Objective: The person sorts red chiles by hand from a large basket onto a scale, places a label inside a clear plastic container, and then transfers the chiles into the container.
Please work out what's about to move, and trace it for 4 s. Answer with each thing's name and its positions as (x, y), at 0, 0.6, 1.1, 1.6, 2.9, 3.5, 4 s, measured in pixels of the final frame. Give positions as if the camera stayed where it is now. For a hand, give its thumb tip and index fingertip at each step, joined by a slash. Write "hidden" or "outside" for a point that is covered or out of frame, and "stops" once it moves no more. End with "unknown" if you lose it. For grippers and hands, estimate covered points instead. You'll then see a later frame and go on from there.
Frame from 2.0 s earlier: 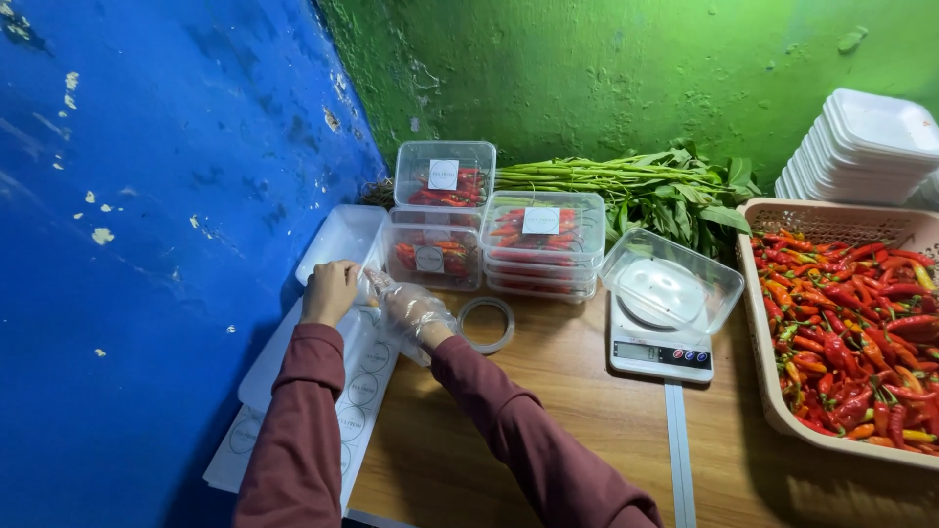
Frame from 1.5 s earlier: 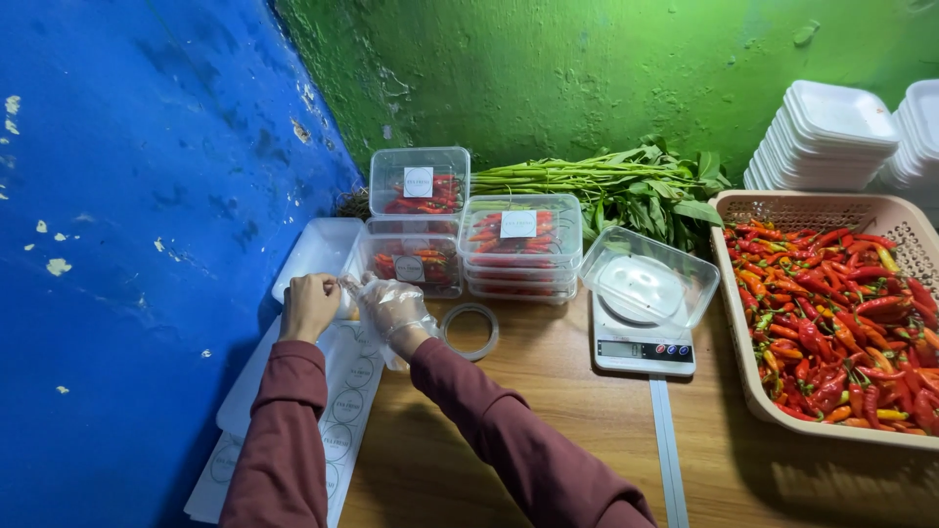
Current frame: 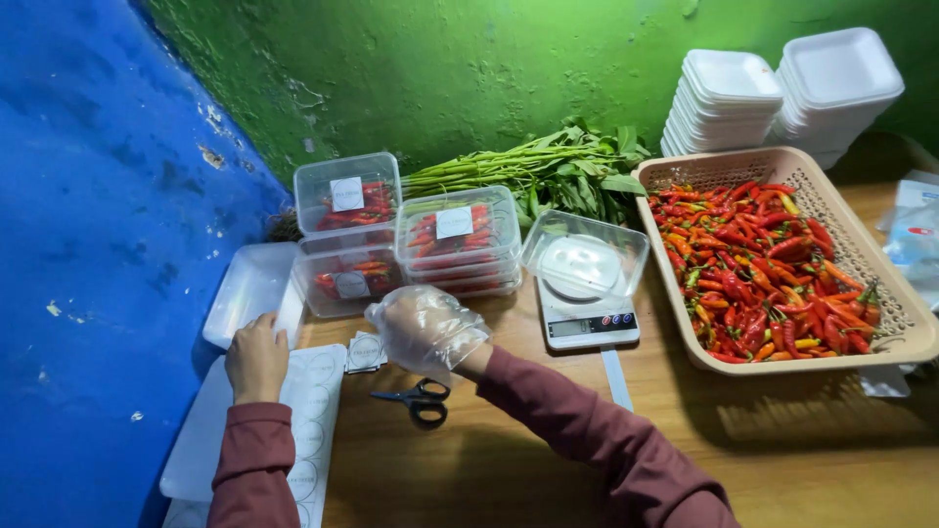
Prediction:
left hand: (286, 332)/(277, 320) (541, 336)/(539, 330) (595, 289)/(599, 288) (609, 286)/(605, 269) (583, 245)/(584, 236) (572, 241)/(574, 240) (580, 242)/(580, 252)
right hand: (395, 327)/(407, 337) (716, 234)/(712, 222) (712, 247)/(709, 220) (750, 187)/(770, 160) (648, 247)/(637, 227) (651, 256)/(642, 223) (631, 252)/(627, 236)

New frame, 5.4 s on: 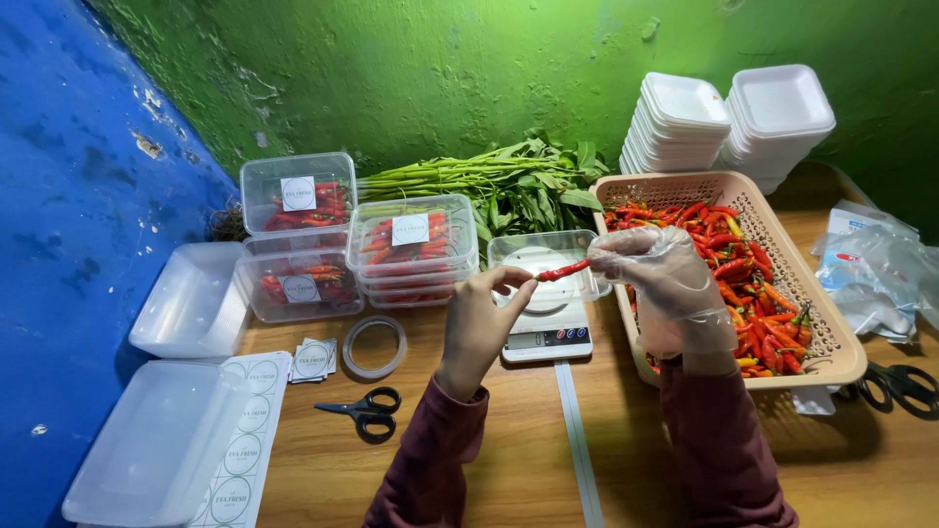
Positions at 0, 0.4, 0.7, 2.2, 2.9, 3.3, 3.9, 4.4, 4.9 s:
long red chile: (563, 271) (549, 278) (538, 290) stops
orange chile: hidden hidden hidden hidden hidden hidden (641, 250) (637, 254) (641, 279)
left hand: (535, 283)/(533, 280) (507, 266)/(503, 269) (500, 266)/(495, 272) (507, 312)/(507, 296) (504, 305)/(507, 298) (530, 296)/(528, 288) (607, 266)/(604, 256) (603, 266)/(596, 269) (614, 277)/(608, 275)
right hand: (584, 255)/(590, 246) (563, 271)/(562, 260) (561, 280)/(553, 278) (701, 272)/(689, 258) (672, 282)/(674, 271) (683, 247)/(672, 227) (703, 259)/(670, 241) (692, 262)/(668, 249) (666, 294)/(665, 267)

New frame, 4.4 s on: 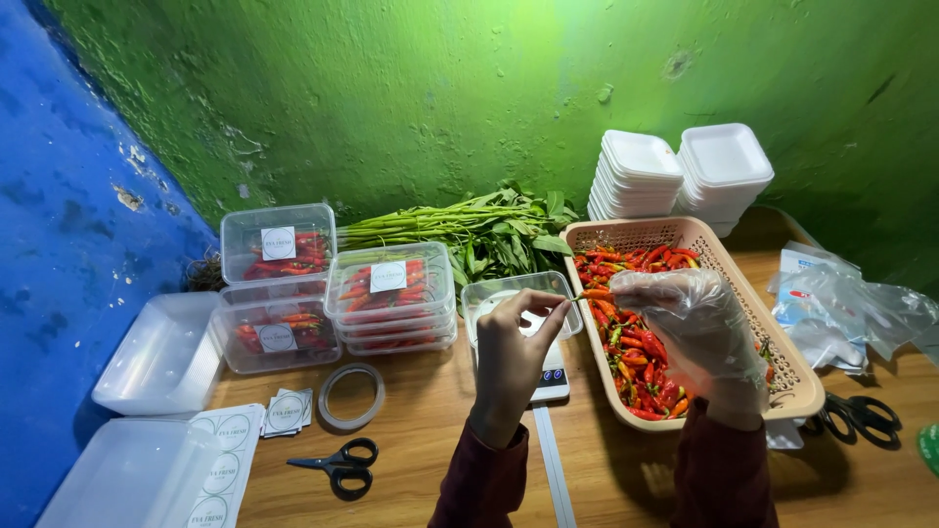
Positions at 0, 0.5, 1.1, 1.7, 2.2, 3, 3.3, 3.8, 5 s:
orange chile: (599, 293) (605, 317) (593, 309) (603, 300) (596, 302) (566, 292) (572, 295) (523, 313) (501, 317)
left hand: (568, 306)/(562, 309) (579, 316)/(573, 314) (563, 308)/(553, 306) (569, 314)/(560, 309) (558, 309)/(549, 309) (535, 303)/(531, 304) (538, 302)/(537, 309) (497, 316)/(496, 314) (484, 294)/(481, 287)
right hand: (649, 300)/(627, 288) (631, 331)/(629, 305) (593, 318)/(586, 311) (635, 335)/(629, 327) (623, 311)/(630, 291) (639, 283)/(650, 289) (677, 285)/(684, 278) (684, 293)/(685, 282) (661, 281)/(654, 303)

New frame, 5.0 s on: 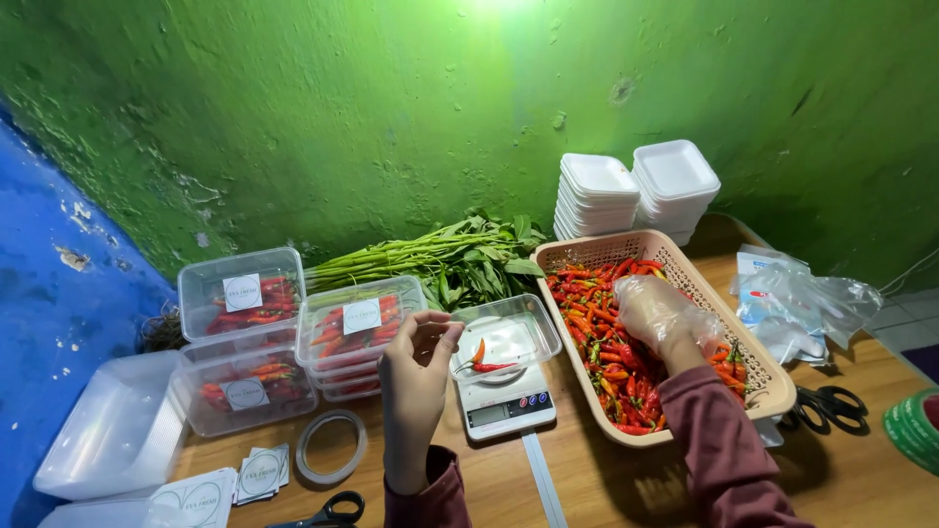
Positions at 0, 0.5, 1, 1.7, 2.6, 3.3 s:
red chile with green stem: hidden (625, 286) (565, 327) (547, 335) (491, 349) hidden
left hand: (455, 330)/(452, 323) (470, 339)/(469, 332) (515, 356)/(508, 336) (510, 348)/(513, 352) (478, 347)/(481, 340) (510, 328)/(495, 344)
right hand: (628, 298)/(624, 321) (627, 280)/(635, 271) (592, 320)/(603, 273) (590, 321)/(607, 286) (645, 332)/(636, 328) (613, 305)/(613, 286)

